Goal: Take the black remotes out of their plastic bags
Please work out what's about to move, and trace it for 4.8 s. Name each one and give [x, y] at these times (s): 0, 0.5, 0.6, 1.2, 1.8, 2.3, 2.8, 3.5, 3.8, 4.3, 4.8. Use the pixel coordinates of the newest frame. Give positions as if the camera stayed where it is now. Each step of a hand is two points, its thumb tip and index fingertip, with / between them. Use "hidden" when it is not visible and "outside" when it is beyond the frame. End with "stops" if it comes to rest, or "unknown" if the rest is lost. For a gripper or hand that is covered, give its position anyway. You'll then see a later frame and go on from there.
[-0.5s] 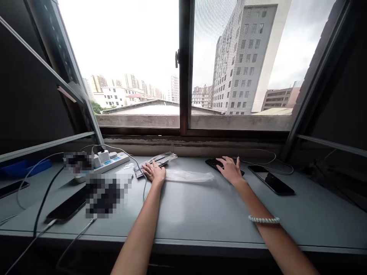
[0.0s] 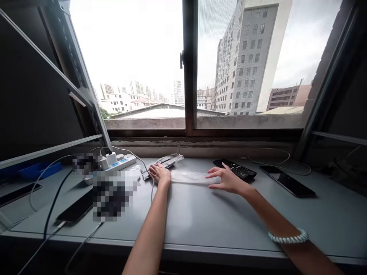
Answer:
black remote control: [161, 167] [167, 169] [169, 163] [199, 166] [194, 171] [201, 167] [210, 164] [202, 170] [202, 167] [216, 158] [237, 158]
clear plastic bag: [165, 164] [172, 166] [175, 160] [203, 165] [199, 169] [208, 165] [217, 162] [206, 169] [203, 167] [206, 159] [206, 164]
left hand: [164, 171]/[160, 165] [165, 169]/[164, 165] [169, 162]/[168, 155] [197, 170]/[194, 161] [199, 176]/[202, 161] [203, 173]/[205, 159] [205, 170]/[211, 158] [206, 175]/[211, 162] [205, 173]/[212, 162] [195, 166]/[201, 155] [193, 167]/[201, 160]
right hand: [209, 187]/[206, 180] [212, 184]/[209, 185] [211, 180]/[209, 178] [227, 157]/[224, 156] [224, 163]/[219, 164] [229, 157]/[221, 164] [223, 159]/[219, 162] [221, 167]/[218, 169] [220, 171]/[217, 171] [234, 152]/[230, 153] [250, 154]/[245, 150]

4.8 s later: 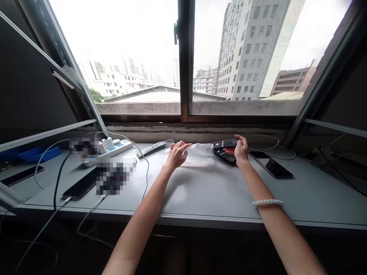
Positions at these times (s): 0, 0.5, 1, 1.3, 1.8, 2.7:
black remote control: [226, 144] [212, 153] [211, 156] [212, 155] [224, 155] [224, 155]
clear plastic bag: [193, 150] [196, 163] [195, 165] [195, 163] stops
left hand: [185, 152]/[192, 146] [201, 164]/[201, 157] [199, 165]/[201, 161] [196, 160]/[199, 159] [195, 156]/[198, 156] [191, 155]/[189, 156]
right hand: [239, 140]/[235, 136] [216, 156]/[219, 150] [215, 162]/[218, 157] [216, 161]/[218, 157] [205, 155]/[204, 151] [204, 158]/[204, 155]

